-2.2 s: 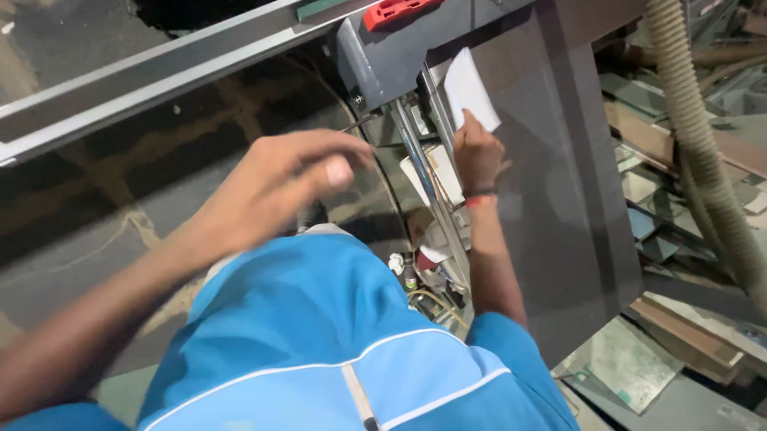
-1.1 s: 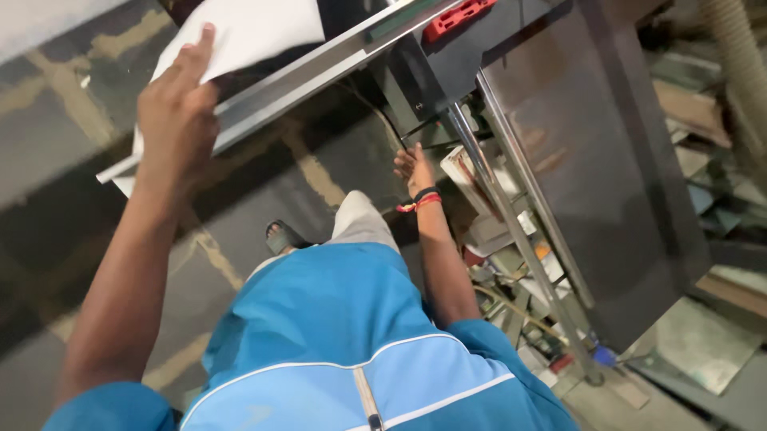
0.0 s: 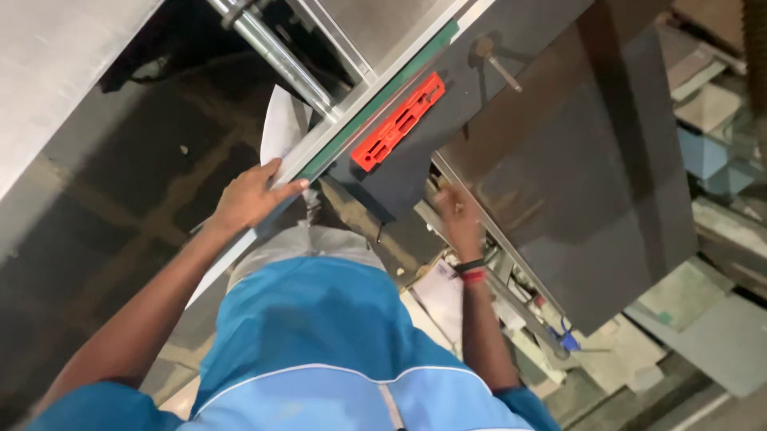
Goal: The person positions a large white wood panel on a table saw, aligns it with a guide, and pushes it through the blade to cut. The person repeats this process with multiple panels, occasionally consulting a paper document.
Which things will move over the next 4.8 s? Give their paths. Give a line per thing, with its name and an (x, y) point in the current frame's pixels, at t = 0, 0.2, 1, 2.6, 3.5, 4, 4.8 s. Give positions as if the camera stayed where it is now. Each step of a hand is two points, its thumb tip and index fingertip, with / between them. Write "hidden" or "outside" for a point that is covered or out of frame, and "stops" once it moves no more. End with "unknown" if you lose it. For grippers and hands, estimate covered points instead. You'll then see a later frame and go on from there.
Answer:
white paper sheet: (283, 134) (286, 125) (311, 147) (330, 202) (304, 232) (320, 214) (336, 199)
aluminium saw guide fence with red block: (330, 146) (336, 138) (374, 144) (392, 198) (378, 212) (384, 205) (382, 206)
left hand: (305, 187)/(283, 171) (308, 182)/(280, 153) (336, 207)/(312, 169) (363, 251)/(337, 215) (370, 246)/(338, 210) (369, 247)/(341, 212) (371, 243)/(343, 214)
right hand: (438, 197)/(443, 189) (514, 91)/(523, 79) (503, 73)/(513, 79) (411, 127)/(400, 103) unknown

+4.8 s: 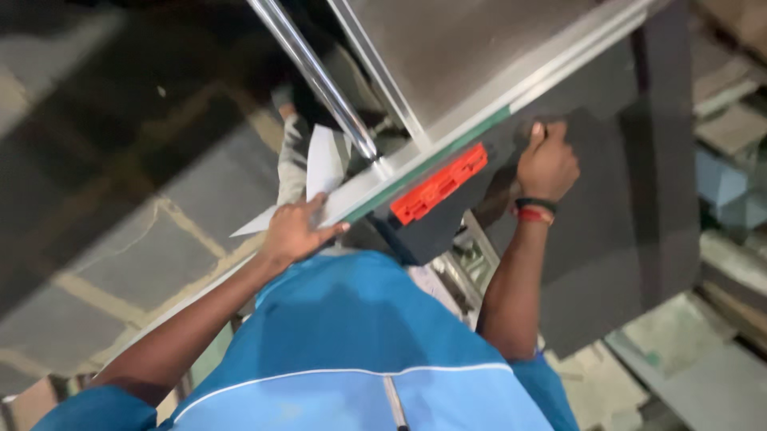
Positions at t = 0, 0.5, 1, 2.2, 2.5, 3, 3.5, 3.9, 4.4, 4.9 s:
white paper sheet: (315, 174) (315, 173) (284, 200) (288, 213) stops
aluminium saw guide fence with red block: (366, 192) (357, 191) (343, 198) stops
left hand: (345, 227)/(321, 192) (341, 225)/(320, 203) (315, 240)/(295, 218) (314, 253)/(297, 230) stops

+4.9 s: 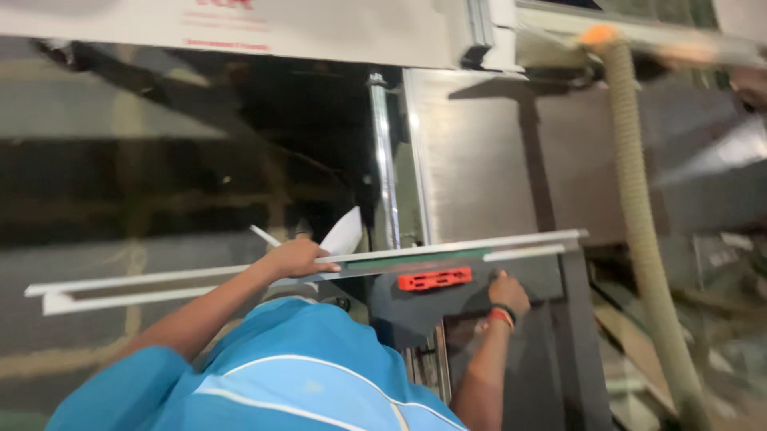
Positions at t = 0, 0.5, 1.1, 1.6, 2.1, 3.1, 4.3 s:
white paper sheet: (339, 237) (336, 236) (341, 235) (338, 233) (352, 235) stops
left hand: (337, 269)/(327, 261) (340, 270)/(327, 265) (339, 271)/(328, 258) (335, 272)/(323, 258) (350, 266)/(334, 259) stops

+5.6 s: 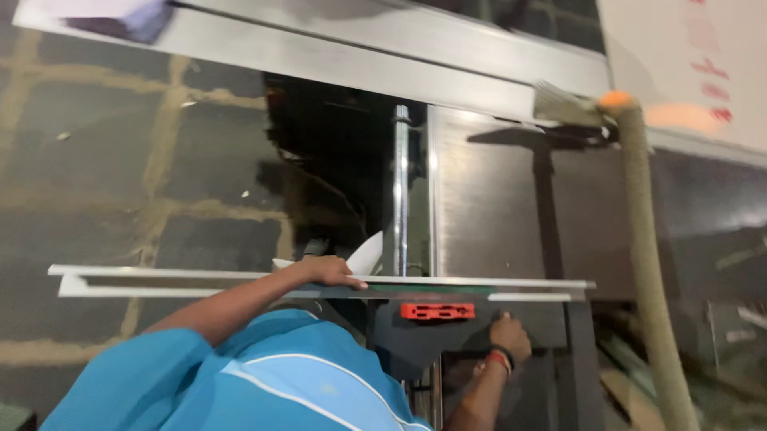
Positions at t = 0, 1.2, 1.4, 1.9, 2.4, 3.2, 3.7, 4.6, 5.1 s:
white paper sheet: (362, 256) (373, 256) (377, 254) (370, 265) (374, 321) (366, 384) (368, 384) (369, 365) (371, 343)
aluminium saw guide fence with red block: (378, 287) (391, 296) (390, 297) (386, 309) (386, 363) outside outside (382, 419) (381, 396)
left hand: (364, 286)/(344, 285) (372, 294)/(365, 270) (375, 293)/(374, 267) (364, 305)/(370, 278) (366, 369)/(368, 336) outside/(361, 406) outside/(367, 405) outside/(366, 384) (361, 406)/(368, 361)
right hand: (505, 310)/(506, 327) (508, 317)/(506, 334) (508, 320)/(505, 333) (508, 333)/(503, 346) (513, 393)/(509, 408) outside outside outside outside

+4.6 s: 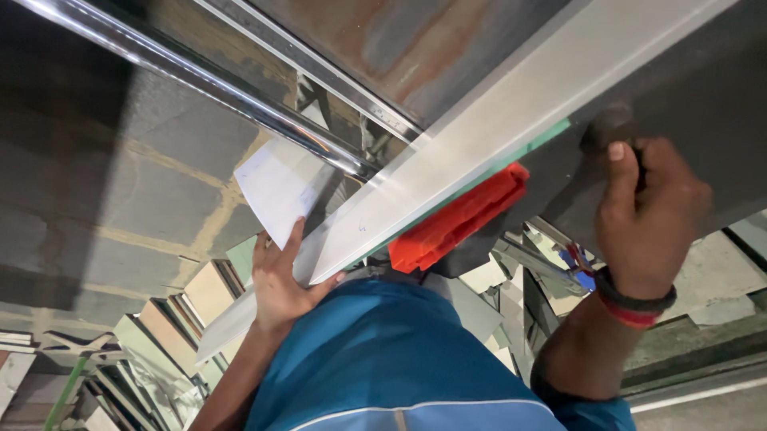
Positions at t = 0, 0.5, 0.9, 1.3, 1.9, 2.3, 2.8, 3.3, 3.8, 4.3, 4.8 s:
white paper sheet: (284, 186) (246, 169) (233, 164) (218, 157) (243, 159) (232, 161) (231, 160) (228, 140) (250, 156) (280, 165) (288, 190)
aluminium saw guide fence with red block: (363, 218) (333, 206) (320, 203) (318, 198) (322, 198) (320, 194) (317, 196) (311, 200) stops
left hand: (340, 274)/(299, 217) (307, 265)/(264, 204) (296, 261)/(252, 201) (292, 260)/(247, 200) (290, 259)/(257, 197) (293, 261)/(255, 202) (292, 259)/(255, 201) (234, 195)/(243, 176) (239, 170)/(253, 158) (266, 202)/(277, 209) (259, 215)/(271, 226)
right hand: (618, 141)/(624, 156) (596, 107)/(600, 129) (586, 95)/(593, 121) (591, 97)/(588, 113) (589, 94)/(590, 129) (589, 73)/(589, 105) (583, 64)/(584, 103) (621, 174)/(607, 161) (445, 250)/(434, 238) (410, 216)/(396, 206) (391, 225)/(380, 217)

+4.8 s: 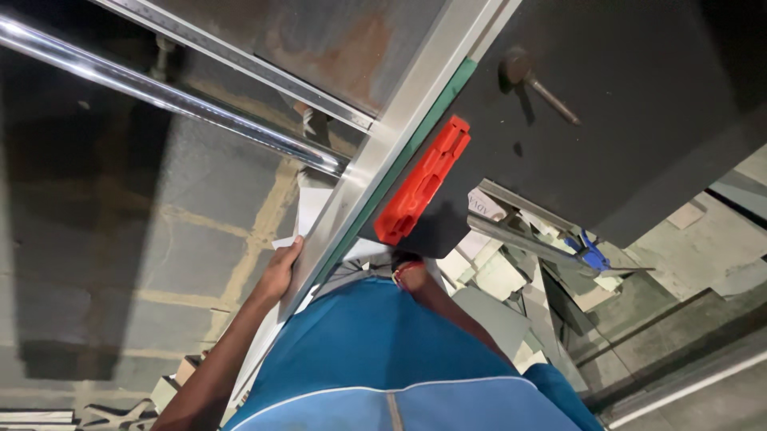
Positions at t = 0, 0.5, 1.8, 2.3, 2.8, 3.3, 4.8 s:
white paper sheet: (316, 215) (290, 200) outside outside outside outside outside
left hand: (296, 238)/(305, 249) (282, 235)/(297, 235) outside outside outside outside outside
right hand: (408, 234)/(397, 229) (387, 225)/(381, 219) (248, 419)/(230, 393) outside outside outside outside/(97, 418)

